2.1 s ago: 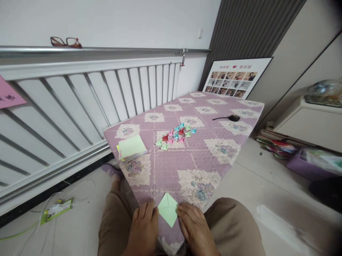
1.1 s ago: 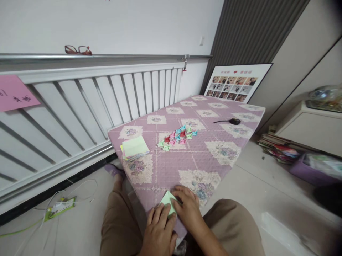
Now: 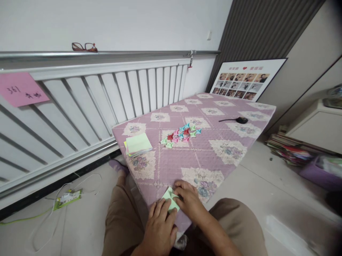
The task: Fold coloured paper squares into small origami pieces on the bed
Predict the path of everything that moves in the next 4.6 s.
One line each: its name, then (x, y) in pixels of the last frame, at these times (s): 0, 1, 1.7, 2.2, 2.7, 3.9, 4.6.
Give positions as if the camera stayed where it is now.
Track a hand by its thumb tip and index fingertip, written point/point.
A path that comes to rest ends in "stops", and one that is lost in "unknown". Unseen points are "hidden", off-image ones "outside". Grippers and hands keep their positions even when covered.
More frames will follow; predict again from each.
left hand: (173, 224)/(177, 210) (171, 223)/(176, 207) (175, 226)/(177, 209) (174, 226)/(177, 210) (170, 228)/(175, 218) (167, 203)/(167, 196) (164, 195)/(167, 196)
right hand: (177, 197)/(175, 197) (178, 205)/(174, 204) (180, 214)/(172, 204) (181, 199)/(180, 202) (179, 200)/(179, 196) (179, 201)/(177, 194) (175, 196)/(175, 199)

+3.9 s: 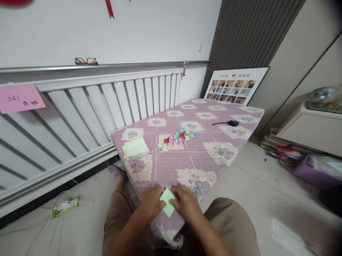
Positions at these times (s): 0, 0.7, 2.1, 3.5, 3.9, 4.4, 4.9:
left hand: (163, 203)/(163, 196) (160, 194)/(163, 195) (159, 199)/(156, 204) (163, 203)/(168, 198) (158, 203)/(165, 196) (157, 213)/(163, 207) (161, 209)/(164, 202)
right hand: (174, 200)/(173, 193) (170, 195)/(170, 197) (172, 198)/(176, 204) (177, 197)/(176, 198) (165, 213)/(161, 202) (166, 214)/(162, 204) (180, 206)/(176, 202)

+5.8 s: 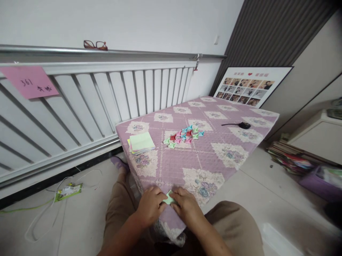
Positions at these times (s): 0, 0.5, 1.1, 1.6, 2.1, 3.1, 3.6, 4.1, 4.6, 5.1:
light green folded paper: (169, 198) (170, 198) (166, 192) (168, 190) (171, 192) (170, 203) (170, 204) (170, 203) (169, 203) (168, 200)
left hand: (164, 203)/(168, 200) (165, 201)/(167, 201) (163, 197)/(165, 190) (168, 194)/(166, 188) (166, 196)/(165, 191) (161, 202)/(169, 201) (166, 204)/(172, 203) (166, 208)/(170, 208) (166, 214)/(174, 208) (170, 219)/(173, 211)
right hand: (175, 203)/(169, 197) (174, 205)/(169, 198) (173, 194)/(172, 196) (175, 195)/(170, 194) (177, 195)/(173, 194) (177, 201)/(172, 201) (174, 203)/(170, 202) (174, 206)/(170, 203) stops

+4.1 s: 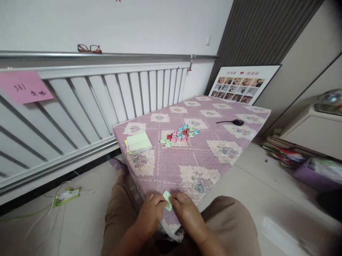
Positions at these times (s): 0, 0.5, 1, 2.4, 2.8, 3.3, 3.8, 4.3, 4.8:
left hand: (164, 205)/(168, 205) (164, 211)/(171, 204) (168, 216)/(171, 207) (164, 218)/(171, 209) (163, 218)/(170, 209) (166, 218)/(169, 208) (164, 208)/(164, 201) (169, 208)/(168, 202) (163, 201)/(163, 204)
right hand: (172, 203)/(168, 200) (173, 204)/(168, 200) (171, 205)/(166, 196) (159, 182)/(158, 170) (166, 171)/(163, 164) (164, 194)/(163, 197) (171, 210)/(166, 201) (169, 206)/(164, 198) (172, 200)/(168, 198)

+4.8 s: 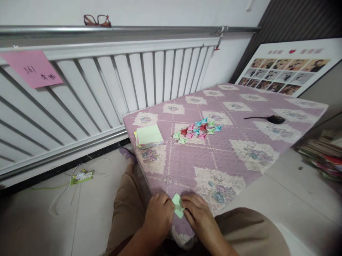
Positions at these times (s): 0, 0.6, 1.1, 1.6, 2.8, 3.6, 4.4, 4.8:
left hand: (173, 207)/(173, 209) (170, 202)/(169, 206) (171, 200)/(168, 204) (171, 201)/(168, 203) (173, 202)/(174, 200) (172, 208)/(173, 205) (173, 201)/(176, 204) (173, 203)/(173, 208)
right hand: (184, 207)/(180, 205) (183, 201)/(186, 205) (181, 198)/(186, 203) (181, 197)/(187, 203) (182, 217)/(178, 204) (181, 219)/(178, 204) (184, 205)/(181, 207) (185, 206)/(182, 211)

